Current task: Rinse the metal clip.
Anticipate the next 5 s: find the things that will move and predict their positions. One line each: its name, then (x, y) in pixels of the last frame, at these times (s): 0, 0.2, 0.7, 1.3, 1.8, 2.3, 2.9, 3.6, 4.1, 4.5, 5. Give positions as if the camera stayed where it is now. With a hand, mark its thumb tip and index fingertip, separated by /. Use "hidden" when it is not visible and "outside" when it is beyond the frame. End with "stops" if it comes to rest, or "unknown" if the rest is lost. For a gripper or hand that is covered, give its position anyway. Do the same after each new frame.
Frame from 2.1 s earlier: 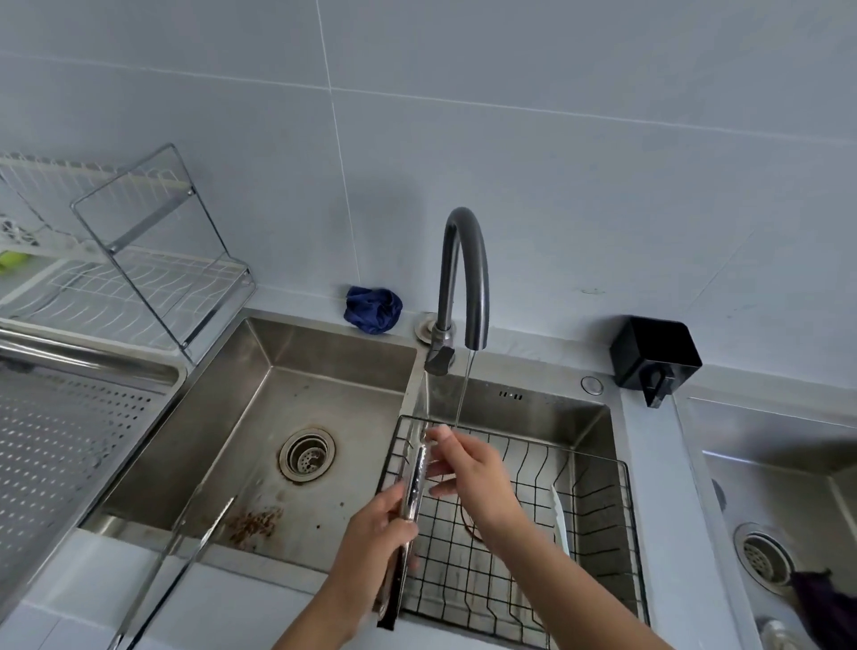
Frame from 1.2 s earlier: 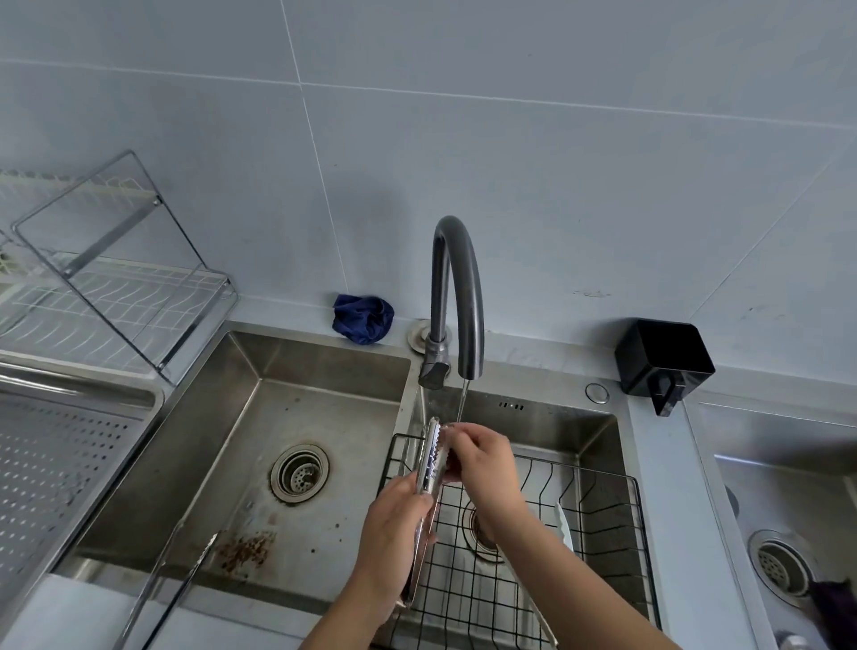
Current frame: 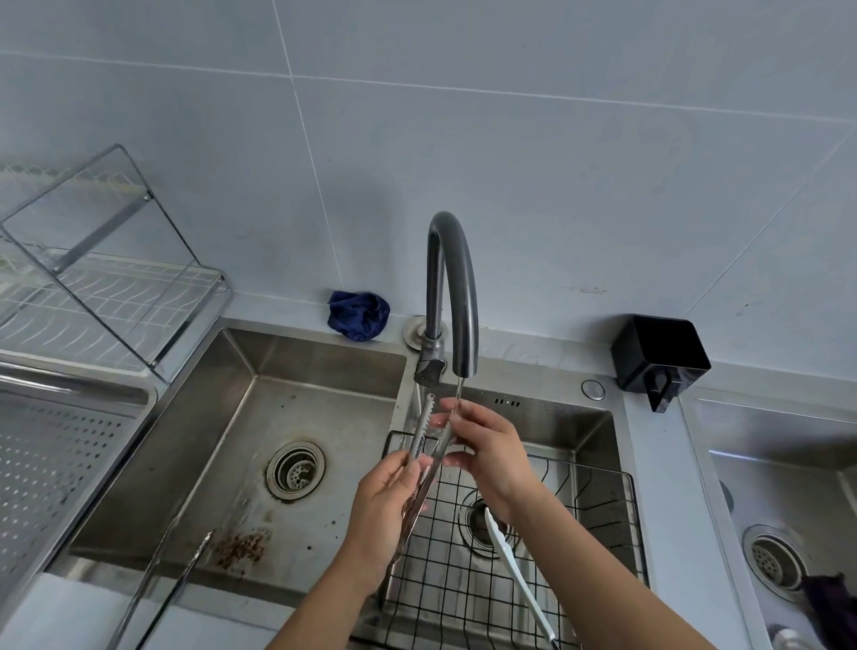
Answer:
steel tongs: (422, 480) (429, 480) (427, 478) (417, 480) (417, 477) (430, 461) (444, 445) (449, 456) (432, 451) (431, 446) (421, 444)
left hand: (419, 457)/(436, 462) (413, 458)/(436, 462) (431, 471)/(442, 472) (420, 477)/(427, 488) (421, 470)/(434, 477) (409, 436)/(433, 436) (427, 452)/(447, 443) (417, 440)/(460, 468) (437, 476)/(448, 465) (419, 483)/(410, 508) (419, 475)/(406, 504)
right hand: (454, 415)/(437, 410) (468, 394)/(451, 414) (469, 414)/(451, 424) (448, 420)/(446, 446) (436, 438)/(431, 437) (441, 402)/(446, 431) (444, 424)/(430, 430) (447, 416)/(441, 428) (458, 409)/(445, 426) (461, 394)/(448, 408) (438, 418)/(430, 415)

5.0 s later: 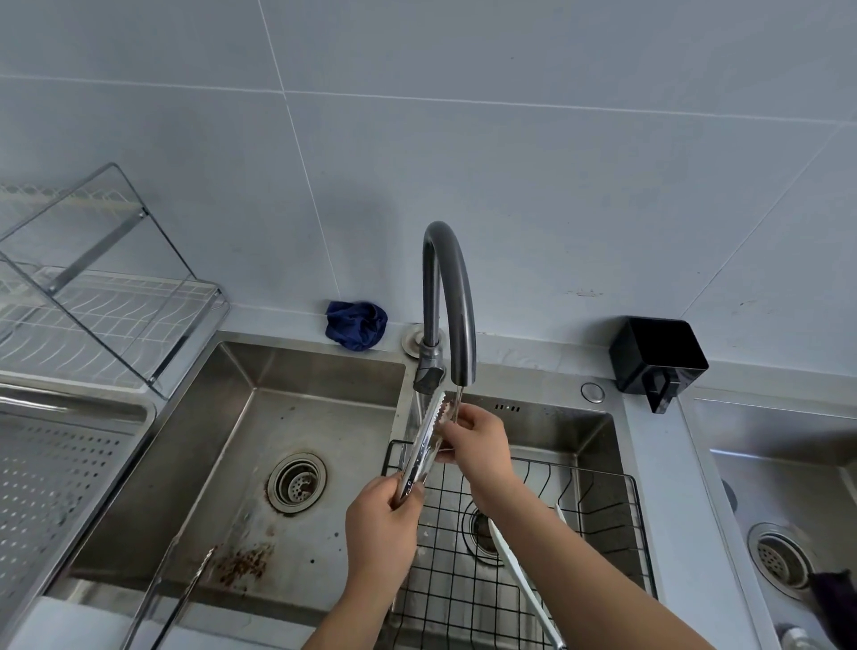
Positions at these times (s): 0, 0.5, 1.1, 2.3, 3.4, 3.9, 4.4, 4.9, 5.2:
steel tongs: (422, 453) (427, 450) (410, 462) (420, 481) (442, 442) (458, 453) (461, 451) (465, 422) (481, 428)
left hand: (420, 485)/(409, 515) (421, 481)/(415, 507) (402, 493)/(397, 520) (422, 492)/(432, 509) (471, 407)/(477, 420) (482, 431)/(486, 453) (469, 428)/(474, 465) (438, 430)/(467, 482) (452, 441)/(476, 469)
right hand: (439, 426)/(430, 424) (454, 408)/(445, 409) (447, 425)/(432, 422) (440, 399)/(430, 419) (442, 458)/(433, 440) (448, 397)/(464, 392) (453, 381)/(447, 389) (453, 373)/(448, 374) (489, 358)/(486, 381)

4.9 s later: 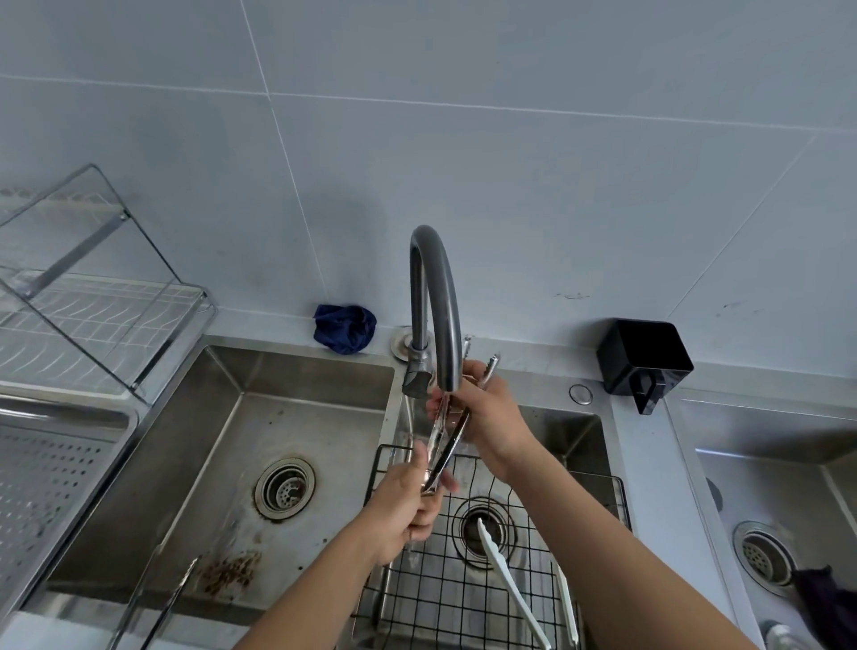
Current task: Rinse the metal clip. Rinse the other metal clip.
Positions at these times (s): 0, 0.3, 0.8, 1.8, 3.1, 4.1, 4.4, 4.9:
steel tongs: (453, 426) (469, 432) (424, 423) (412, 409) (508, 558) (510, 622) stops
steel tongs: (151, 607) (151, 607) (151, 607) (151, 607) (151, 607) (151, 607) (151, 607) (129, 647)
left hand: (426, 434)/(455, 487) (441, 445)/(464, 473) (419, 414)/(443, 446) (429, 388)/(421, 373) (410, 577)/(394, 508) (371, 581)/(359, 530) (228, 621)/(204, 575) (174, 632)/(131, 637)
right hand: (440, 377)/(435, 378) (477, 362)/(475, 384) (414, 347)/(413, 378) (416, 447)/(428, 430) (466, 554)/(504, 540) (414, 601)/(428, 586) (419, 606)/(425, 589) (420, 606)/(428, 584)

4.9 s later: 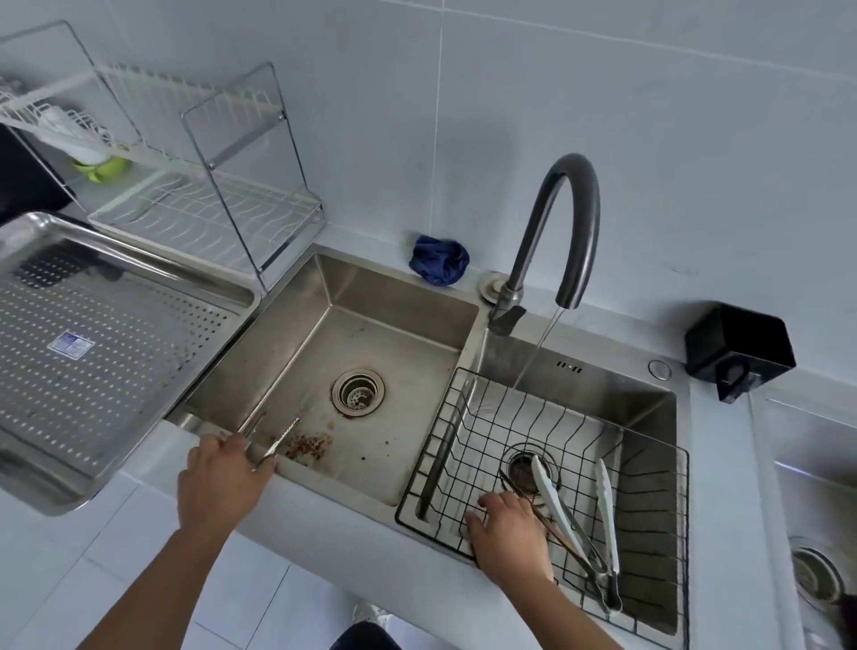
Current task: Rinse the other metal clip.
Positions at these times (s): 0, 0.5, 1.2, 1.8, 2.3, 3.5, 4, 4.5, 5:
steel tongs: (234, 472) (244, 467) (449, 458) (483, 443) (491, 414) (495, 396) (486, 392) (492, 393) (484, 391)
left hand: (273, 467)/(241, 462) (279, 468)/(248, 461) (461, 448)/(454, 426) (507, 427)/(504, 420) (514, 398)/(514, 390) (503, 391)/(521, 378) (497, 382)/(515, 364) (503, 387)/(518, 380) (493, 385)/(506, 372)
right hand: (471, 508)/(478, 496) (474, 509)/(482, 497) (500, 386)/(468, 389) (520, 370)/(496, 383) (519, 357)/(505, 359) (537, 352)/(523, 357) (520, 354)/(509, 351) (523, 356)/(515, 368) (515, 353)/(508, 348)

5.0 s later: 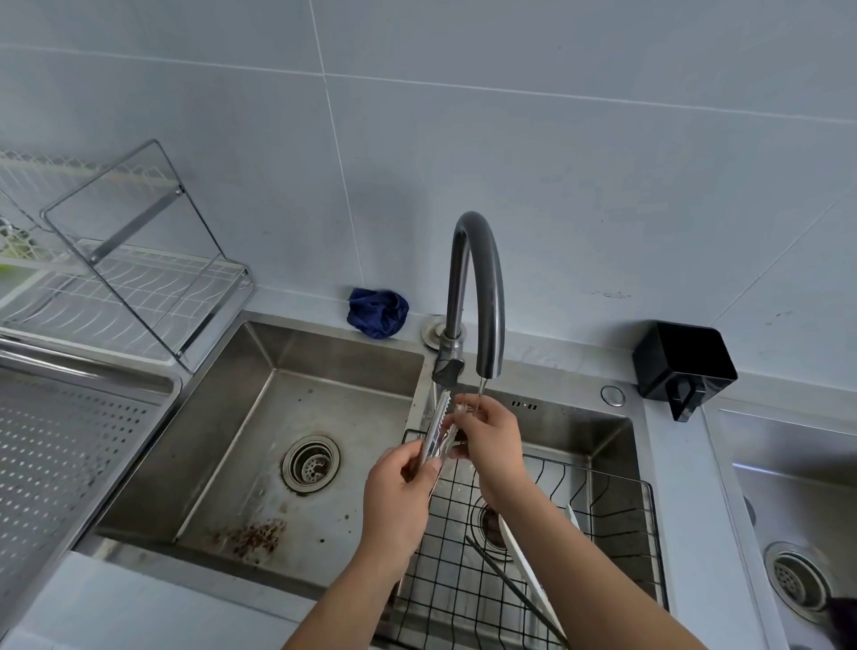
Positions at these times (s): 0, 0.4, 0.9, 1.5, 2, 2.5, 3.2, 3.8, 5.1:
steel tongs: (428, 462) (436, 449) (447, 449) (444, 432) (454, 442) (447, 460) (439, 455) (439, 450) (446, 458)
left hand: (436, 455)/(446, 441) (442, 441)/(451, 423) (446, 436)/(455, 418) (437, 412)/(452, 405) (462, 422)/(478, 428) (461, 442)/(475, 450) (456, 469)/(462, 459) (447, 460)/(454, 455) (458, 417)/(467, 443)
right hand: (459, 411)/(450, 407) (455, 398)/(454, 426) (456, 391)/(454, 417) (436, 438)/(434, 447) (480, 431)/(477, 424) (452, 410)/(459, 436) (461, 399)/(451, 420) (454, 413)/(448, 399) (468, 383)/(452, 397)

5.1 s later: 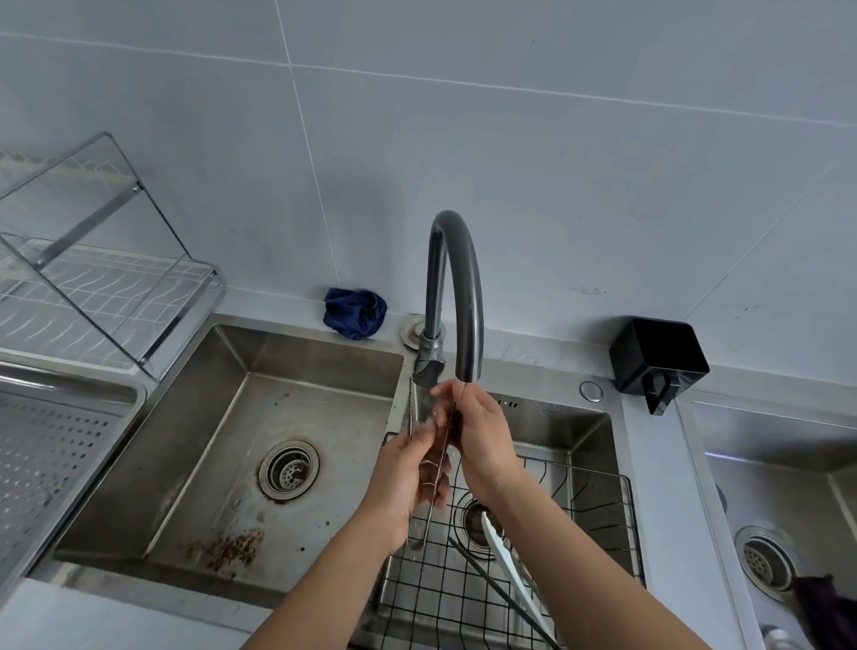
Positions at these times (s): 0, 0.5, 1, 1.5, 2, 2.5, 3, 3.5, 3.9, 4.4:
steel tongs: (427, 462) (430, 449) (431, 450) (425, 434) (447, 408) (470, 393) (480, 377) (448, 382) (446, 411) (443, 420)
left hand: (439, 420)/(449, 446) (459, 442)/(453, 448) (449, 443)/(456, 449) (440, 424)/(443, 434) (432, 442)/(442, 447) (444, 402)/(477, 428) (440, 441)/(446, 418) (473, 445)/(470, 418) (443, 401)/(457, 453) (437, 376)/(476, 416)
right hand: (449, 385)/(432, 400) (447, 408)/(440, 412) (460, 397)/(454, 422) (441, 387)/(446, 411) (489, 358)/(479, 380) (476, 364)/(477, 352) (470, 364)/(472, 343) (418, 371)/(431, 380) (428, 376)/(433, 378) (428, 385)/(439, 393)

